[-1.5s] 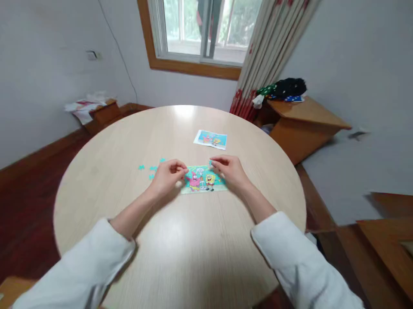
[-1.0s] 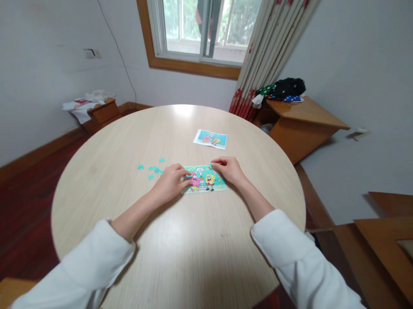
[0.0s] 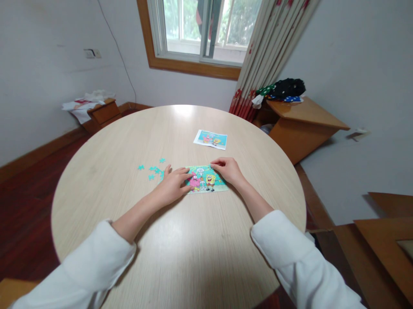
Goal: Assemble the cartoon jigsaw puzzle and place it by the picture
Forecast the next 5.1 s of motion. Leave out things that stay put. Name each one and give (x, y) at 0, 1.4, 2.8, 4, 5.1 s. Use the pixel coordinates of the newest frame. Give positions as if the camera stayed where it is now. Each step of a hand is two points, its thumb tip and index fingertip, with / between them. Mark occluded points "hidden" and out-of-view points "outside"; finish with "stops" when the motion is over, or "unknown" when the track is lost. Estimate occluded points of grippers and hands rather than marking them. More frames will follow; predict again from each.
left hand: (194, 185)/(196, 178) (194, 185)/(197, 179) (131, 152)/(131, 155) (142, 153)/(136, 159) (142, 158)/(139, 162)

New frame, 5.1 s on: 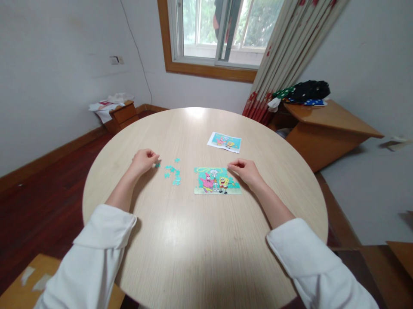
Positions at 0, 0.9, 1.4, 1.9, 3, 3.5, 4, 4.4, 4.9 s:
turquoise jigsaw piece: (157, 166) (158, 165) (159, 165) (161, 158) (164, 158) (165, 159) (168, 160) (174, 160) (182, 164)
left hand: (158, 157)/(155, 160) (160, 166)/(158, 165) (161, 167)/(161, 165) (163, 160)/(162, 158) (167, 157)/(161, 156) (168, 157)/(167, 155) (170, 158)/(167, 157) (176, 160)/(171, 158) (184, 166)/(180, 163)

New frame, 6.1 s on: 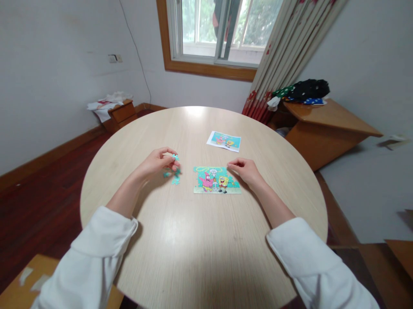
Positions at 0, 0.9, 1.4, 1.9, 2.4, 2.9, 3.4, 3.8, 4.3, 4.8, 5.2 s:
turquoise jigsaw piece: (176, 157) (161, 162) (161, 163) hidden hidden hidden hidden hidden hidden hidden hidden
left hand: (178, 159)/(176, 157) (165, 162)/(162, 162) (164, 163)/(161, 164) unknown

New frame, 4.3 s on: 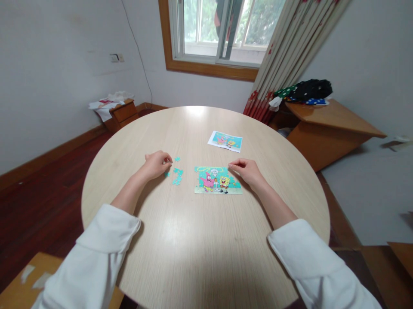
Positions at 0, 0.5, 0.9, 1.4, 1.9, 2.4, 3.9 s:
turquoise jigsaw piece: (176, 170) (176, 170) (176, 170) (178, 169) (179, 167) (188, 167) (197, 176)
left hand: (171, 164)/(172, 164) (174, 169)/(175, 170) (174, 170)/(175, 171) (177, 170)/(177, 170) (179, 169)/(178, 170) (187, 166)/(186, 166) (197, 178)/(196, 177)

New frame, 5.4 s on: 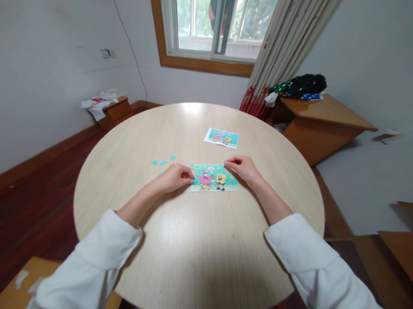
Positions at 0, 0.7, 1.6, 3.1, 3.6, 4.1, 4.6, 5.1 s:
left hand: (193, 182)/(193, 184) (192, 182)/(193, 185) (186, 182)/(193, 185) stops
right hand: (223, 163)/(226, 165) (216, 178)/(215, 170) (223, 161)/(224, 162) (224, 162)/(227, 163) stops

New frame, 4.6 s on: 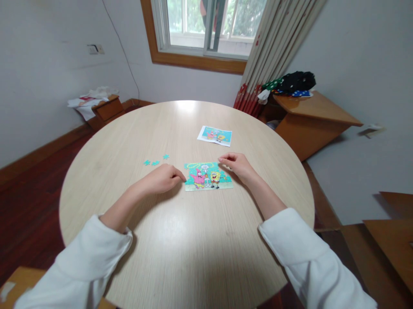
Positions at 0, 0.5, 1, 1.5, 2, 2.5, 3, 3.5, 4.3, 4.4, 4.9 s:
left hand: (177, 180)/(187, 183) (176, 180)/(187, 183) (175, 180)/(186, 183) (175, 180)/(186, 183) (175, 180)/(186, 183) (175, 180)/(186, 183) (176, 181)/(188, 184) (164, 157)/(168, 157) (149, 151)/(151, 154) (156, 155)/(157, 157) (168, 172)/(173, 174)

